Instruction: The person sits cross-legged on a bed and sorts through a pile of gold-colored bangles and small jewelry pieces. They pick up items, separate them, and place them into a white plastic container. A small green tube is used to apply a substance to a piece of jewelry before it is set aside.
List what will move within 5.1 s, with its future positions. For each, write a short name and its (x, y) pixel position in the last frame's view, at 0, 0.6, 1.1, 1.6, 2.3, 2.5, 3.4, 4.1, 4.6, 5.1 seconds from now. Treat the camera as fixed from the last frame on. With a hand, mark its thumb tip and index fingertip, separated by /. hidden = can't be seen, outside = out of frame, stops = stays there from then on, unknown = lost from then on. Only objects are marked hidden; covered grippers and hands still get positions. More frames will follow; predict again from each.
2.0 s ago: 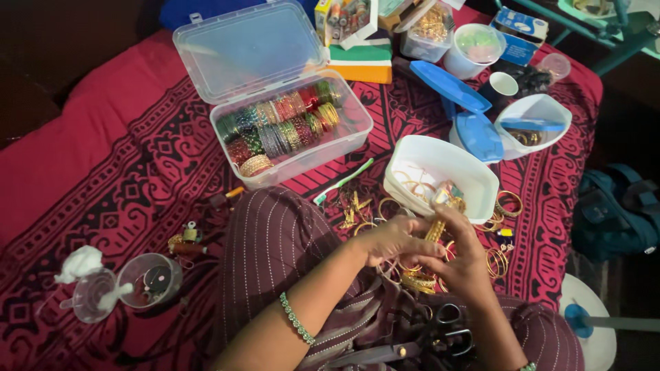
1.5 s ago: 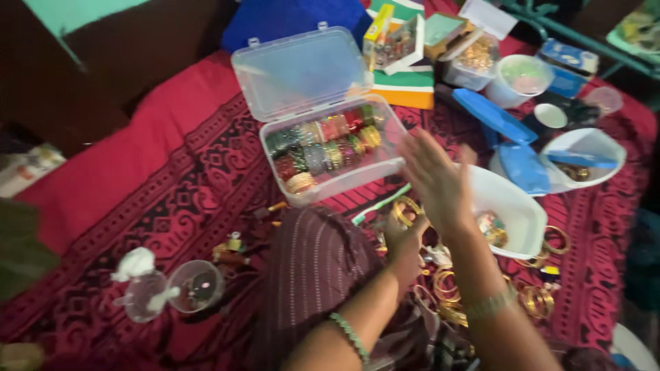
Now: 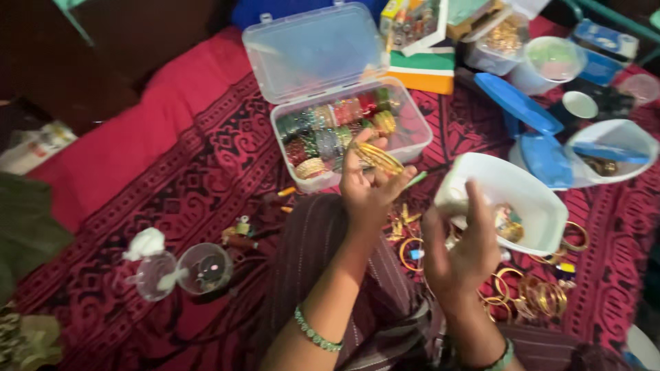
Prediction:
bunch of thick gold bangles: (378, 159) (407, 171) (500, 275) (502, 270) (498, 266) (490, 249) (503, 263) (497, 270) (501, 266) (513, 256)
left hand: (413, 169)/(372, 130) (426, 195)/(413, 154) (502, 299)/(504, 275) (502, 290)/(504, 281) (501, 282)/(504, 273) (504, 265)/(498, 251) (507, 279)/(509, 269) (509, 271)/(494, 284) (501, 293)/(504, 275) (501, 263)/(508, 246)
right hand: (433, 198)/(485, 166) (481, 300)/(478, 262) (483, 303)/(495, 243) (480, 296)/(502, 241) (477, 294)/(499, 239) (492, 285)/(527, 227) (479, 292)/(515, 232) (485, 301)/(512, 243) (490, 289)/(512, 242) (497, 277)/(552, 222)

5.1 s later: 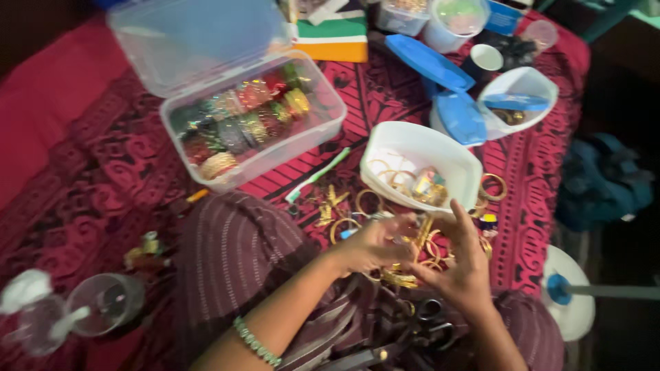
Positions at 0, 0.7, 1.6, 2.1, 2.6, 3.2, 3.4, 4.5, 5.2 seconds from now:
bunch of thick gold bangles: (422, 235) (249, 203) (377, 152) (336, 146) (318, 144) (331, 158) (332, 168) (350, 190) (323, 168)
bunch of silver bangles: hidden hidden (353, 118) (353, 106) (340, 114) (361, 126) (378, 149) (397, 182) (341, 146)
thin gold bangle: hidden hidden hidden hidden (394, 167) (407, 190) (459, 191) (415, 262) hidden
left hand: (409, 246)/(420, 223) (364, 213)/(368, 217) (387, 146)/(389, 143) (362, 127)/(376, 109) (314, 101)/(347, 95) (346, 125)/(379, 103) (335, 116)/(398, 121) (376, 143)/(422, 154) (320, 126)/(353, 124)
right hand: (408, 260)/(455, 196) (242, 227)/(262, 164) (462, 175)/(463, 171) (418, 167)/(426, 171) (396, 201)/(395, 197) (424, 203)/(416, 200) (478, 201)/(471, 197) (419, 277)/(410, 267) (421, 180)/(416, 164)

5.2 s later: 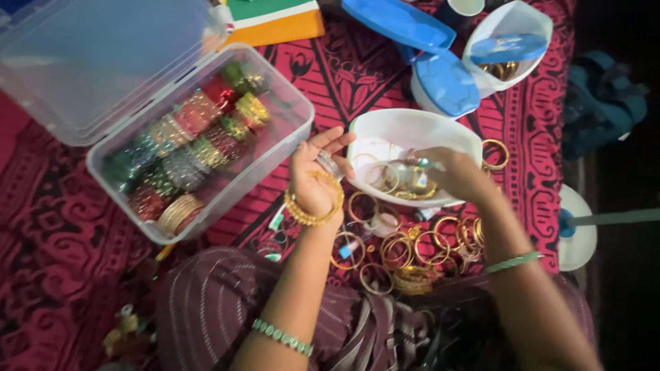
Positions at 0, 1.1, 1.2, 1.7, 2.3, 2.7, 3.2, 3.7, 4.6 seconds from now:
bunch of silver bangles: (329, 165) (342, 165) (344, 167) (333, 165) (336, 162) (331, 163) (334, 162) (337, 161) (333, 156)
thin gold bangle: (383, 177) (438, 248) (431, 276) (429, 245) stops
thin pale gold bangle: (365, 167) (365, 167) (365, 167) (365, 167) (369, 162) (373, 152) (388, 156) (437, 202) hidden
left hand: (297, 146)/(338, 133) (311, 145)/(351, 132) (312, 146)/(351, 133) (302, 146)/(341, 131) (304, 144)/(343, 132) (301, 145)/(339, 132) stops
right hand: (426, 173)/(417, 153) (439, 238)/(415, 231) (425, 264)/(406, 258) (432, 229)/(425, 218) (370, 188)/(378, 179) (389, 164)/(391, 165) (380, 172)/(393, 167) (446, 231)/(429, 226) (436, 149)/(426, 143)

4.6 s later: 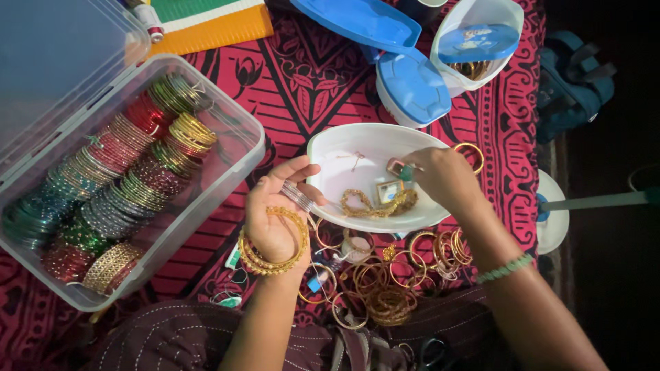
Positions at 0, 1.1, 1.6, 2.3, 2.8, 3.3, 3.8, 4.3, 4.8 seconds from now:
bunch of thick gold bangles: (273, 241) (313, 266) stops
bunch of silver bangles: (297, 197) (303, 240) stops
green nail polish bottle: (408, 172) (426, 273) (410, 289) (415, 286) stops
metallic nail polish cap with brush: (395, 167) (444, 268) (442, 313) (442, 334) (444, 330) (442, 309) (439, 292) (463, 285) (489, 291)
left hand: (259, 182)/(303, 162) (415, 256)/(418, 260) (396, 253)/(409, 277) (408, 252)/(428, 283) (406, 253)/(422, 281) (403, 250)/(418, 275) (401, 260)/(416, 276) (394, 256)/(413, 278) (393, 257)/(415, 276)
right hand: (414, 170)/(403, 163) (446, 258)/(441, 258) (418, 286)/(435, 297) (448, 348)/(445, 311) (449, 353)/(450, 306) (452, 328)/(457, 291) (454, 298)/(456, 276) (471, 304)/(478, 271) (498, 305)/(507, 272)

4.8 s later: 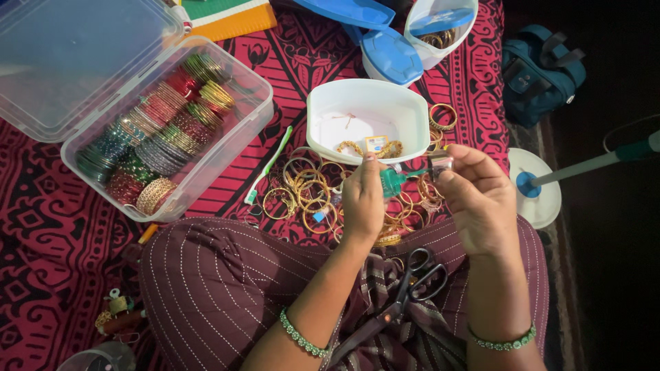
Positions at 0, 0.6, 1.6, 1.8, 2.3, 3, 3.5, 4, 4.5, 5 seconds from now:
green nail polish bottle: (390, 182) (391, 183) (417, 215) stops
metallic nail polish cap with brush: (440, 166) (435, 165) (451, 157) (447, 159) stops
left hand: (369, 159)/(389, 178) (368, 159)/(392, 175) (424, 190)/(423, 207) (422, 189)/(414, 214) (422, 189)/(410, 215) (420, 190)/(407, 215) (424, 191)/(417, 214) (424, 192)/(421, 209) (421, 188)/(413, 213) (421, 186)/(412, 213)
right hand: (448, 174)/(453, 150) (444, 178)/(448, 154) (463, 163)/(467, 139) (457, 167)/(462, 140) stops

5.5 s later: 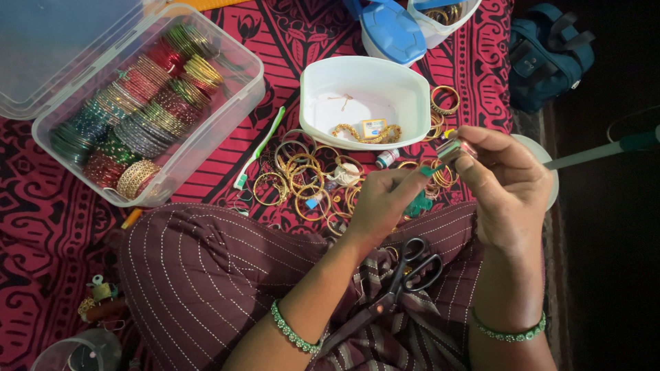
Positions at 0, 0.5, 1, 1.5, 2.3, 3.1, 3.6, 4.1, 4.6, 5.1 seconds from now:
green nail polish bottle: (418, 205) (418, 206) (418, 206) (419, 206) (424, 209) (423, 208) (421, 206) (410, 191) (405, 187) (400, 184)
metallic nail polish cap with brush: (452, 150) (456, 148) (459, 145) (462, 146) (449, 148) (463, 145) (458, 148) (470, 157) (441, 166) (445, 165)
left hand: (424, 173)/(410, 204) (424, 175)/(414, 205) (425, 175)/(414, 206) (425, 177)/(418, 204) (434, 179)/(422, 206) (432, 178)/(416, 206) (430, 176)/(416, 205) (408, 160)/(408, 186) (400, 156)/(398, 183) (380, 146)/(394, 182)
right hand: (465, 158)/(468, 131) (467, 154)/(471, 127) (470, 154)/(478, 127) (475, 153)/(481, 127) (456, 153)/(464, 126) (475, 147)/(481, 122) (470, 151)/(475, 126) (484, 164)/(492, 141) (451, 174)/(459, 149) (455, 173)/(464, 148)

